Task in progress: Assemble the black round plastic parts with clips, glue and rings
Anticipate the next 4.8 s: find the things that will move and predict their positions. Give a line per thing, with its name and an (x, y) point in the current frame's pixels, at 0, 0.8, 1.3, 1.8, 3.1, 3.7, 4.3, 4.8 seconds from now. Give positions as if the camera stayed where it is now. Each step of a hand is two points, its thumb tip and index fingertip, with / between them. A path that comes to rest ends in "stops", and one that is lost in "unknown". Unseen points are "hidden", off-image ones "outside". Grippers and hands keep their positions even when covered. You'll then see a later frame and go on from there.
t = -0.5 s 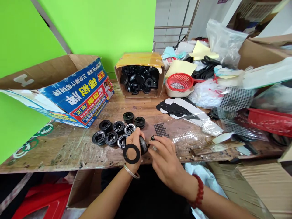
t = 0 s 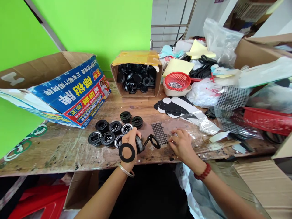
black round folding holder: (141, 144) (146, 148) (146, 150) (147, 151) (144, 148) (145, 150) (146, 145) (143, 141)
flat black ring: (127, 153) (134, 157) (134, 160) (134, 163) (130, 157) (131, 158) (128, 155) (124, 150)
left hand: (136, 127)/(140, 140) (143, 131)/(145, 145) (144, 133)/(144, 147) (146, 134)/(145, 149) (141, 130)/(142, 143) (144, 130)/(145, 145) (148, 133)/(146, 139) (140, 131)/(143, 135)
right hand: (171, 140)/(170, 142) (161, 139)/(160, 143) (155, 140)/(153, 145) (156, 141)/(154, 145) (160, 148)/(153, 145) (158, 149)/(152, 144) (170, 133)/(170, 135) (167, 132)/(165, 135)

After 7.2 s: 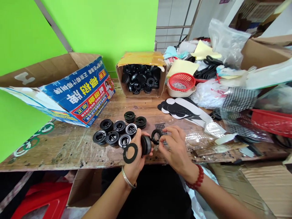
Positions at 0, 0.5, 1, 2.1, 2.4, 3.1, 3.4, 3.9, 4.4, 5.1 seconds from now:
black round folding holder: (146, 145) (146, 145) (144, 146) (148, 167) (146, 162) (140, 134) (118, 110) (116, 117) stops
flat black ring: (130, 153) (130, 154) (130, 151) (132, 167) (129, 165) (126, 160) (102, 114) (110, 109) (124, 117) (134, 126)
left hand: (141, 127)/(148, 136) (139, 127)/(148, 136) (143, 131)/(146, 136) (149, 142)/(152, 149) (137, 138)/(145, 139) (142, 135)/(140, 125) (115, 103)/(112, 102) (122, 102)/(120, 103) (138, 113)/(137, 117) (146, 124)/(145, 124)
right hand: (163, 140)/(161, 143) (163, 145)/(156, 143) (160, 148)/(150, 139) (152, 148)/(145, 158) (147, 146)/(136, 155) (137, 114)/(139, 126) (144, 114)/(142, 121) (156, 114)/(156, 119) (147, 88)/(147, 77) (153, 99)/(155, 94)

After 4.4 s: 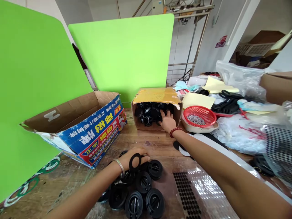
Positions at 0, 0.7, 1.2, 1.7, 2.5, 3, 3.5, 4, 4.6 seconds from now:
black round folding holder: hidden (164, 137) (161, 185) outside outside outside outside outside outside
flat black ring: (136, 162) (147, 177) (131, 193) outside outside outside outside outside outside
left hand: (152, 158)/(150, 161) (163, 176)/(162, 176) (160, 168)/(168, 185) outside (162, 212)/outside (168, 213)/outside (172, 217)/outside (161, 203)/outside (151, 202)/(160, 211)
right hand: (160, 121)/(161, 111) (168, 137)/(171, 131) (185, 187)/(182, 164) (197, 184)/(194, 187) (190, 211)/outside outside outside (188, 169)/(187, 173) (191, 179)/(191, 183)

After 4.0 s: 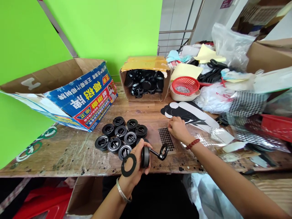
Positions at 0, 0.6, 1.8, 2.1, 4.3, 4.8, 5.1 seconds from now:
black round folding holder: (146, 157) (141, 155) (146, 157) (162, 175) (147, 163) (143, 162) (143, 162)
flat black ring: (129, 165) (125, 169) (129, 167) (136, 191) hidden (129, 171) (129, 170)
left hand: (145, 139)/(151, 149) (137, 138)/(144, 145) (142, 139)/(151, 147) (162, 171)/(167, 162) unknown
right hand: (170, 127)/(169, 129) (169, 128)/(169, 131) (164, 151)/(161, 140) (167, 155)/(168, 166) (157, 164)/(155, 170) (174, 157)/(170, 157) (173, 148)/(172, 151)

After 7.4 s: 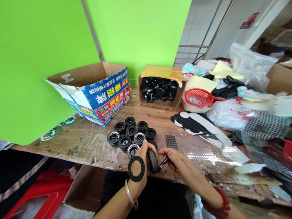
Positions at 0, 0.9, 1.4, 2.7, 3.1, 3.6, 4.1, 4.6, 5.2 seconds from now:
black round folding holder: (153, 162) (116, 136) (114, 137) stops
black round folding holder: hidden hidden hidden (166, 94) (157, 135) (146, 158) (148, 156) (151, 159) (153, 164)
black round folding holder: (142, 127) (142, 127) (155, 121) (139, 119) stops
flat black ring: (136, 168) (112, 159) (111, 160) (111, 157) (113, 170) (130, 164) (132, 161) (137, 164) (139, 170)
left hand: (150, 141)/(156, 153) (118, 137)/(114, 130) (117, 138)/(112, 131) (115, 137)/(111, 132) (119, 144)/(118, 135) (140, 138)/(146, 146) (137, 135)/(148, 150) (138, 136)/(151, 152) (142, 139)/(152, 156)
right hand: (169, 151)/(159, 154) (148, 121)/(150, 116) (156, 124)/(152, 115) (165, 94)/(167, 92) (164, 140)/(161, 133) (185, 152)/(183, 154) (181, 153)/(179, 156) (179, 157)/(179, 160) (164, 173)/(157, 172)

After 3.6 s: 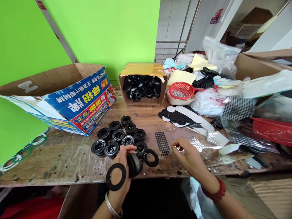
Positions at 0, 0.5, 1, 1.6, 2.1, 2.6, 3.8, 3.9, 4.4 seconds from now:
black round folding holder: (134, 164) (136, 162) (139, 165) (142, 169) (141, 169) (141, 167) (151, 171) (157, 172) (148, 174)
flat black ring: (116, 176) (117, 172) (124, 174) (127, 180) (125, 177) (126, 174) (132, 182) (135, 195) (129, 181)
left hand: (124, 145)/(134, 150) (120, 142)/(136, 155) (122, 143)/(139, 156) (126, 145)/(141, 160) (130, 144)/(141, 160) (128, 143)/(141, 158) (147, 150)/(154, 161) (169, 180)/(165, 167) (149, 153)/(154, 163)
right hand: (173, 148)/(171, 150) (171, 148)/(169, 152) (168, 155)/(168, 158) (154, 177)/(147, 177) (172, 146)/(171, 150) (169, 147)/(168, 148) (166, 168)/(161, 171) (169, 166)/(168, 171) (169, 144)/(168, 149)

